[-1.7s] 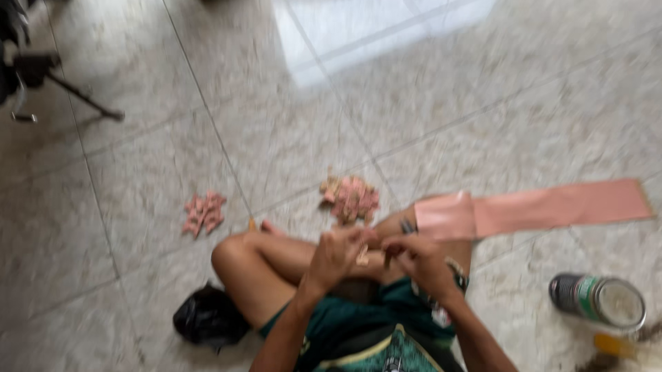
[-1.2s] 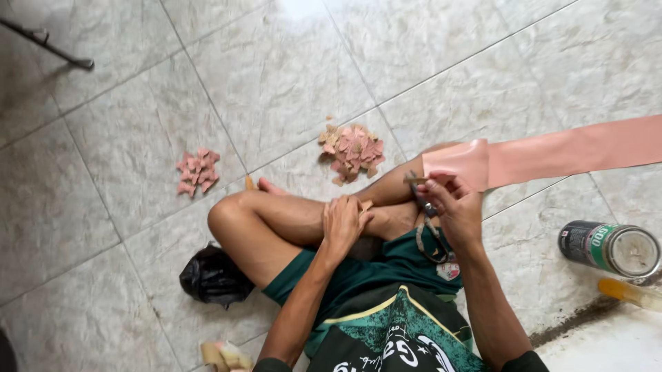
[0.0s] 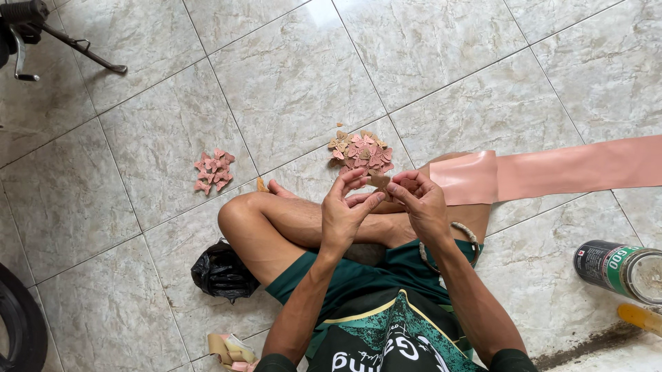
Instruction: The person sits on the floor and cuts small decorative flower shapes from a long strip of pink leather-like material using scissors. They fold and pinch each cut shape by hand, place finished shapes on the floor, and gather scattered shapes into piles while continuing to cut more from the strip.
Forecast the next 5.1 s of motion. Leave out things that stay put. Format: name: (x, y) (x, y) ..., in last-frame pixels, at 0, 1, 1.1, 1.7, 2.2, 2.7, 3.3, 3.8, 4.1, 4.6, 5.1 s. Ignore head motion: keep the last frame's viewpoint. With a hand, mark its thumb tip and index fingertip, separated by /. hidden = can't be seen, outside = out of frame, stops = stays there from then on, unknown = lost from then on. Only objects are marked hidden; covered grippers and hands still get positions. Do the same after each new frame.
pink butterfly-shaped cutout: (408, 186) (410, 182) (410, 181) (417, 177) (416, 184) (412, 182) (413, 183) (411, 185) stops
left hand: (380, 196)/(363, 170) (379, 189)/(375, 179) (379, 190)/(375, 178) (382, 192)/(379, 179) (378, 191)/(381, 184) (375, 189)/(379, 183) (379, 194)/(382, 186) (375, 192)/(377, 185) stops
right hand: (394, 186)/(394, 177) (391, 185)/(396, 168) (392, 184)/(398, 167) (395, 181)/(406, 168) (393, 189)/(405, 176) (391, 189)/(402, 174) (391, 191)/(401, 175) (391, 189)/(399, 176) stops

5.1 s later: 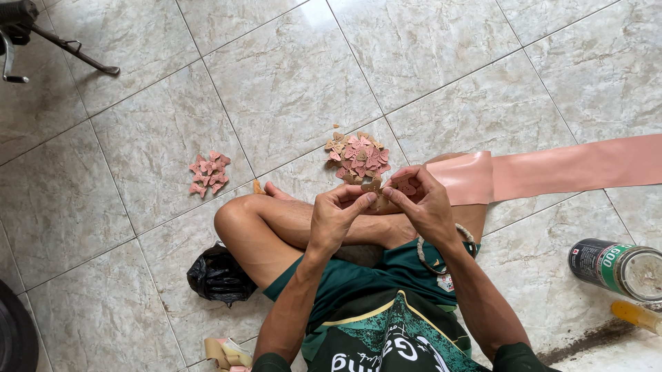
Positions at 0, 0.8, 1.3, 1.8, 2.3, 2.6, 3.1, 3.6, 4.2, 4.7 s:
pink butterfly-shaped cutout: (371, 186) (369, 182) (370, 183) (372, 181) (378, 182) (375, 187) (374, 194) (369, 198) (374, 212) (373, 215)
pink butterfly-shaped cutout: (405, 187) hidden hidden hidden hidden hidden (393, 192) (387, 200) hidden hidden
thin pink leather band: (387, 188) (387, 193) (385, 193) (388, 189) (391, 188) (390, 190) (386, 194) (381, 199) (379, 211) (380, 211)
left hand: (372, 197)/(374, 189) (370, 187)/(370, 183) (370, 190)/(370, 182) (372, 191)/(371, 182) (376, 191)/(375, 180) (370, 201)/(372, 188) (369, 204)/(371, 197) (365, 206)/(370, 197) stops
right hand: (387, 192)/(392, 179) (379, 194)/(383, 182) (380, 194)/(384, 183) (382, 191)/(386, 180) (388, 190)/(396, 181) (387, 194)/(390, 183) (383, 202)/(385, 187) (387, 208)/(389, 193) (390, 210)/(393, 193) (388, 212)/(388, 200)

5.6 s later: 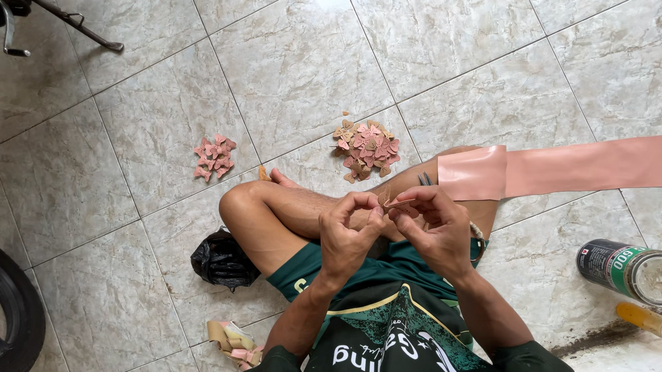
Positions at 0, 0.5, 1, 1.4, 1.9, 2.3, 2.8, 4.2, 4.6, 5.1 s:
scissors with rope-wrapped handles: (473, 229) (473, 229) (473, 229) (473, 229) (473, 229) (473, 229) (473, 229) (534, 226) (526, 230) (513, 230)
long pink leather strip: (553, 169) (553, 169) (553, 169) (553, 169) (553, 169) (553, 169) (553, 169) (571, 168) stops
pink butterfly-shaped cutout: (382, 205) (384, 201) (383, 202) (378, 203) (352, 206) (238, 158) hidden hidden hidden hidden
left hand: (380, 209)/(378, 205) (384, 208)/(382, 207) (381, 210)/(383, 210) (381, 207)/(382, 199) (346, 204)/(344, 200) (222, 169)/(216, 159) (205, 142)/(198, 135) (453, 196)/(451, 172) stops
right hand: (397, 217)/(403, 199) (399, 213)/(406, 197) (400, 209)/(404, 196) (409, 200)/(411, 189) (358, 205)/(355, 199) (329, 195)/(328, 176) (406, 208)/(410, 215) (453, 236)/(443, 246) stops

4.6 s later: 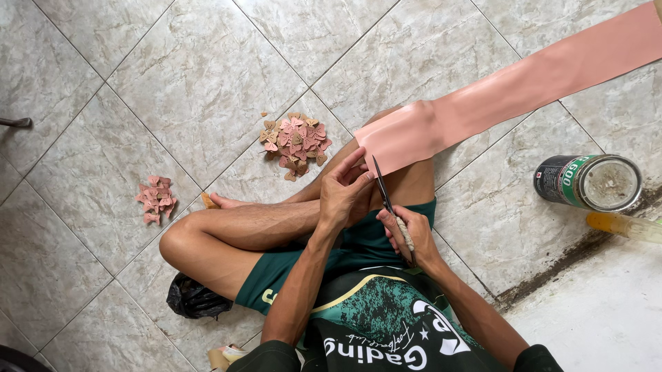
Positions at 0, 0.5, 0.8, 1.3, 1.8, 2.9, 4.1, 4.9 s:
scissors with rope-wrapped handles: (391, 211) (392, 211) (392, 210) (389, 202) (390, 200) (385, 184) (363, 197) (363, 197)
long pink leather strip: (507, 94) (505, 94) (504, 94) (505, 93) (507, 92) (507, 91) (487, 116) (487, 116)
thin pink leather band: hidden hidden hidden hidden hidden (367, 156) (358, 216) (364, 187)
left hand: (372, 176)/(364, 149) (372, 175)/(364, 149) (371, 175)/(363, 149) (370, 165)/(359, 135) (371, 166)/(358, 129) (370, 167)/(358, 130) (358, 230)/(347, 181) (299, 158)/(296, 155)
right hand: (381, 212)/(379, 222) (381, 209)/(383, 226) (379, 209)/(384, 227) (378, 202)/(380, 218) (379, 199)/(382, 219) (374, 182)/(378, 204) (373, 223)/(363, 201) (370, 189)/(370, 179)

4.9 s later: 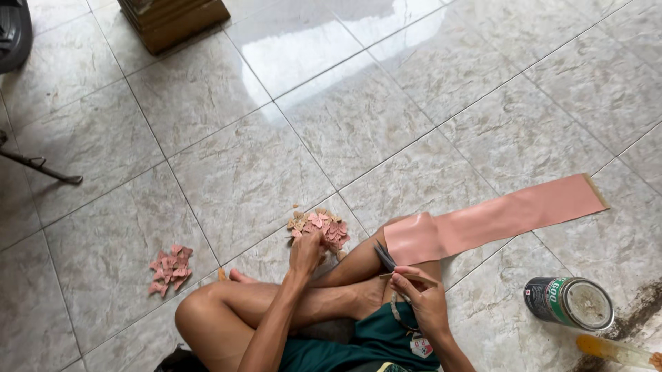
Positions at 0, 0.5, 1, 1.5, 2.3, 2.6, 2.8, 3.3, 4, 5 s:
thin pink leather band: (391, 275) (386, 253) (402, 240) (402, 247) (401, 247) (401, 249) (398, 252) (396, 252) (395, 253) (379, 258)
pink butterfly-shaped cutout: (323, 238) (337, 234) (366, 237) (369, 242) (369, 243) (370, 245) (368, 248) (364, 249) (366, 252) (356, 247)
left hand: (328, 245)/(325, 242) (340, 244)/(343, 239) (362, 251)/(358, 232) (365, 254)/(362, 244) (367, 259)/(363, 249) (359, 255)/(365, 250) (363, 258)/(365, 251) (362, 257)/(363, 251) (363, 265)/(364, 259) (356, 254)/(354, 251)
right hand: (397, 277)/(395, 269) (398, 254)/(395, 246) (384, 239)/(384, 228) (378, 246)/(380, 239) (377, 247)/(383, 241) (378, 248)/(385, 244) (376, 252)/(384, 247) (374, 256)/(381, 247) (377, 260)/(388, 250) (366, 257)/(375, 249)

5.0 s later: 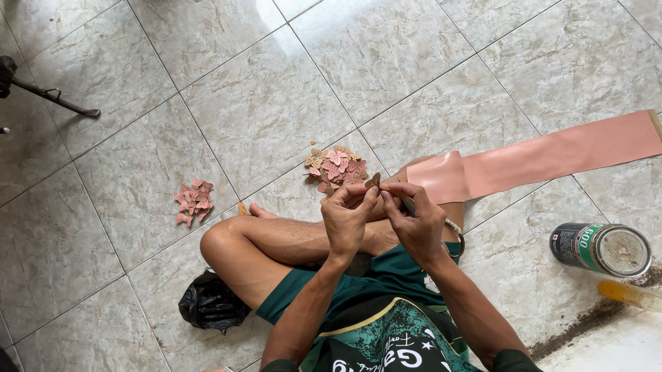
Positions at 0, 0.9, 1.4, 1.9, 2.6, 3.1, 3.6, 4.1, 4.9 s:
thin pink leather band: (398, 194) (404, 197) (405, 191) (387, 246) (395, 187) (412, 174) (414, 178) (413, 179) (416, 183)
pink butterfly-shaped cutout: (373, 183) (378, 182) (382, 191) (379, 230) (404, 187) (424, 181) (424, 182) (424, 183) (427, 188)
pink butterfly-shaped cutout: hidden hidden hidden hidden (324, 168) (393, 168) (396, 171) (398, 171) (397, 178)
left hand: (373, 190)/(372, 187) (379, 193)/(379, 185) (374, 194)/(378, 190) (362, 219)/(359, 213) (330, 166)/(326, 161) (387, 181)/(384, 173) (391, 184)/(387, 174) (392, 184)/(388, 174) (384, 186)/(389, 181)
right hand: (384, 193)/(394, 185) (388, 192)/(397, 184) (392, 194)/(394, 186) (382, 234)/(378, 221) (409, 188)/(407, 182) (409, 172)/(409, 166) (404, 178)/(407, 171) (403, 178)/(407, 173) (403, 182)/(411, 181)

